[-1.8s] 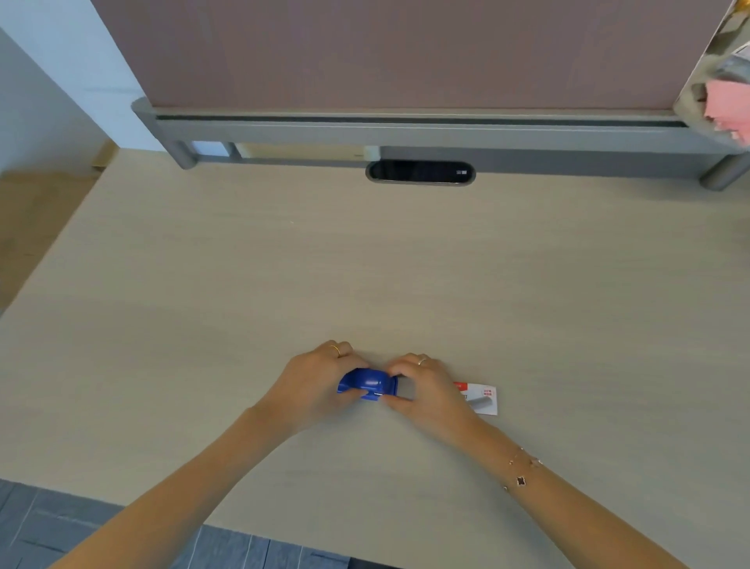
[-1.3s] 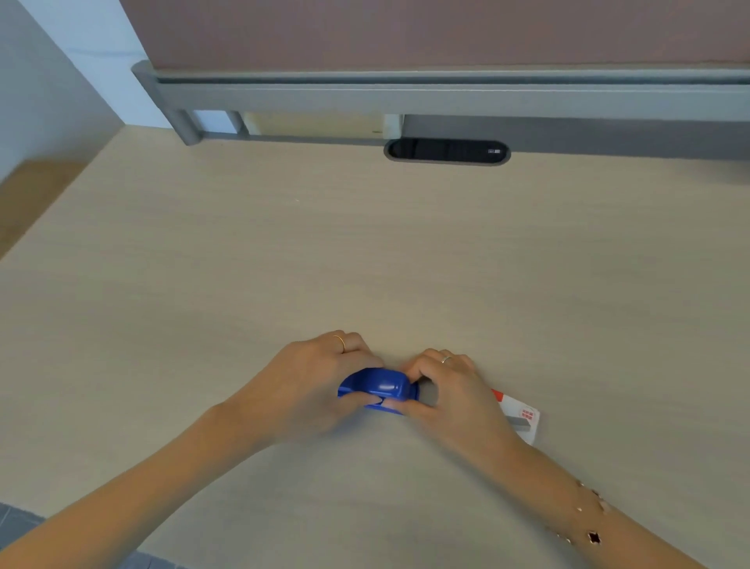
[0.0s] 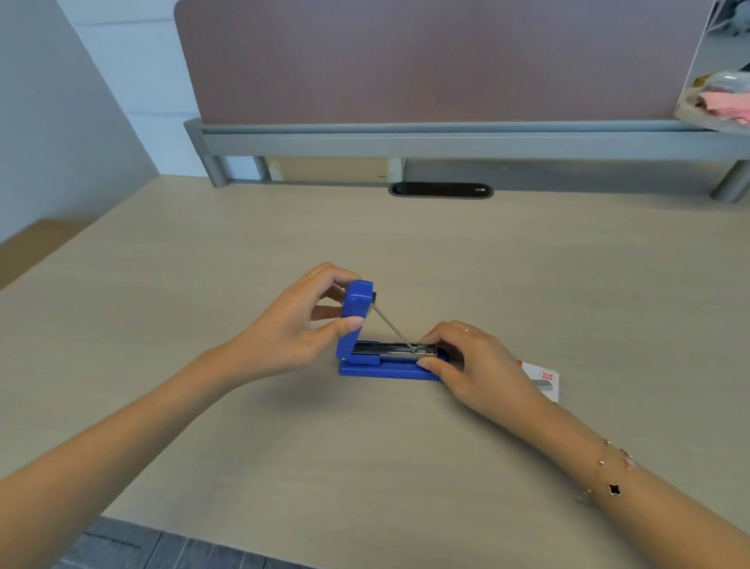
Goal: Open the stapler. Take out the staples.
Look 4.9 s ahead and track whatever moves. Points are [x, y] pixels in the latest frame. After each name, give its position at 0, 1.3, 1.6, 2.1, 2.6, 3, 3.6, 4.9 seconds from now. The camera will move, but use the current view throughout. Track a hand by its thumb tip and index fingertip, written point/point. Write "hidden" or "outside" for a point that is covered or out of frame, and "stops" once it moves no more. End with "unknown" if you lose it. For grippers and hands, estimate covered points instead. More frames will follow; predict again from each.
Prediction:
blue stapler: [384, 355] [375, 431] [396, 505] stops
red and white staple box: [539, 382] hidden [526, 389] [543, 400] [547, 401] [558, 408] [575, 417] [642, 483]
left hand: [363, 317]/[366, 294] [306, 364]/[307, 324] [409, 360]/[414, 316] [496, 398]/[490, 356] [479, 390]/[472, 364] [472, 387]/[465, 363] [477, 370]/[476, 356] [493, 352]/[480, 360]
right hand: [421, 357]/[422, 347] [428, 372]/[424, 326] [494, 404]/[495, 334] [526, 398]/[518, 360] [527, 393]/[520, 356] [531, 393]/[525, 356] stops

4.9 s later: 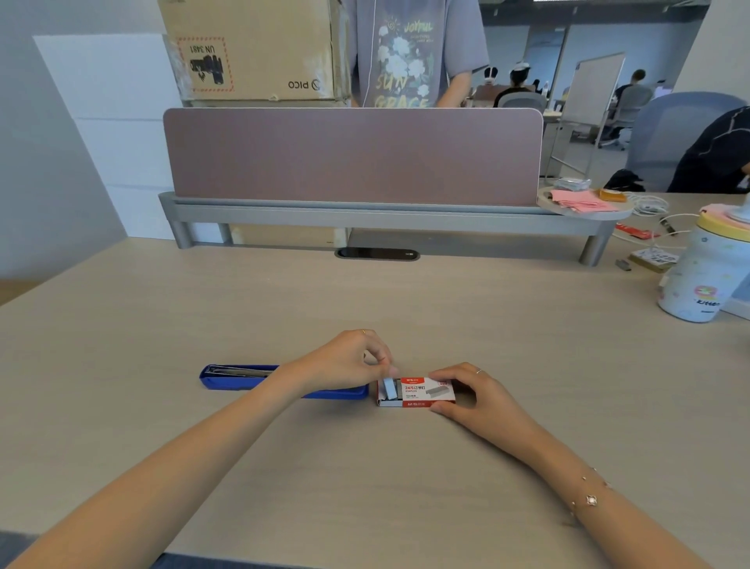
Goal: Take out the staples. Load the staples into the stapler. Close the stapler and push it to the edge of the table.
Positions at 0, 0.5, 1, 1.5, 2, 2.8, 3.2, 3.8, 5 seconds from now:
blue stapler: [275, 381] [275, 381] [275, 381] [275, 381] [275, 381] [275, 381] [255, 376] [251, 374] [290, 372]
red and white staple box: [420, 392] [363, 392] stops
silver strip of staples: [389, 386] [388, 365] [366, 356] [346, 367] [342, 370] [337, 373] [337, 373] [337, 373] hidden
left hand: [399, 370]/[390, 378] [390, 343]/[386, 354] [363, 342]/[355, 347] [344, 367]/[340, 359] [336, 373]/[335, 367] [285, 392]/[288, 355] [239, 394]/[246, 372] [262, 350]/[266, 319] [315, 378]/[325, 362]
right hand: [432, 405]/[428, 375] [395, 386]/[403, 361] [371, 359]/[372, 349] [350, 364]/[351, 353] [343, 369]/[345, 360] [354, 391]/[357, 372] [346, 391]/[355, 383] [348, 392]/[356, 380] [339, 374]/[348, 343]

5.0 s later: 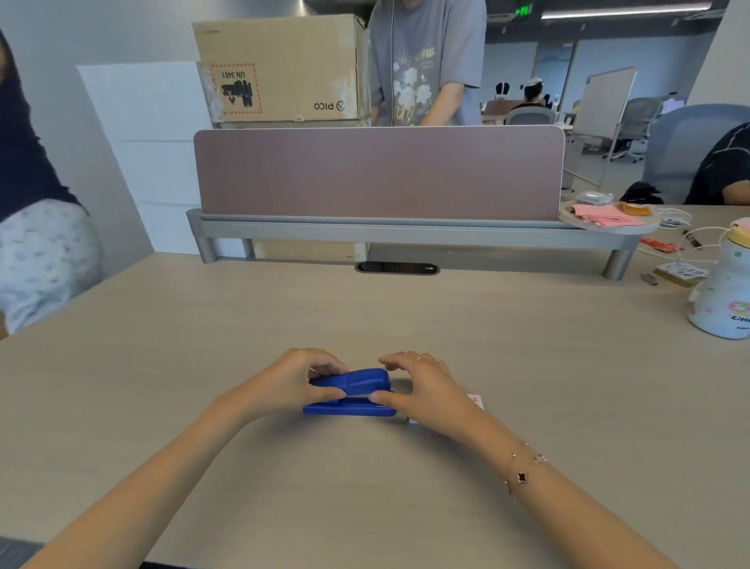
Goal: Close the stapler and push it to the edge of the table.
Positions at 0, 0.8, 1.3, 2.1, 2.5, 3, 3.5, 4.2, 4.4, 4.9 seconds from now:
blue stapler: [350, 392] [350, 394] [348, 394] [351, 378] [376, 333] [403, 282] [411, 261] stops
left hand: [344, 393]/[354, 377] [346, 398]/[358, 385] [330, 399]/[338, 374] [328, 388]/[333, 376] [352, 345]/[358, 334] [380, 297]/[384, 289] [392, 276]/[394, 270] [394, 273]/[395, 267] [393, 273]/[395, 266] [389, 277]/[385, 264]
right hand: [369, 391]/[376, 358] [373, 390]/[373, 381] [373, 415]/[378, 374] [380, 393]/[378, 378] [400, 347]/[399, 334] [422, 301]/[425, 296] [427, 278]/[426, 273] [428, 278]/[429, 272] stops

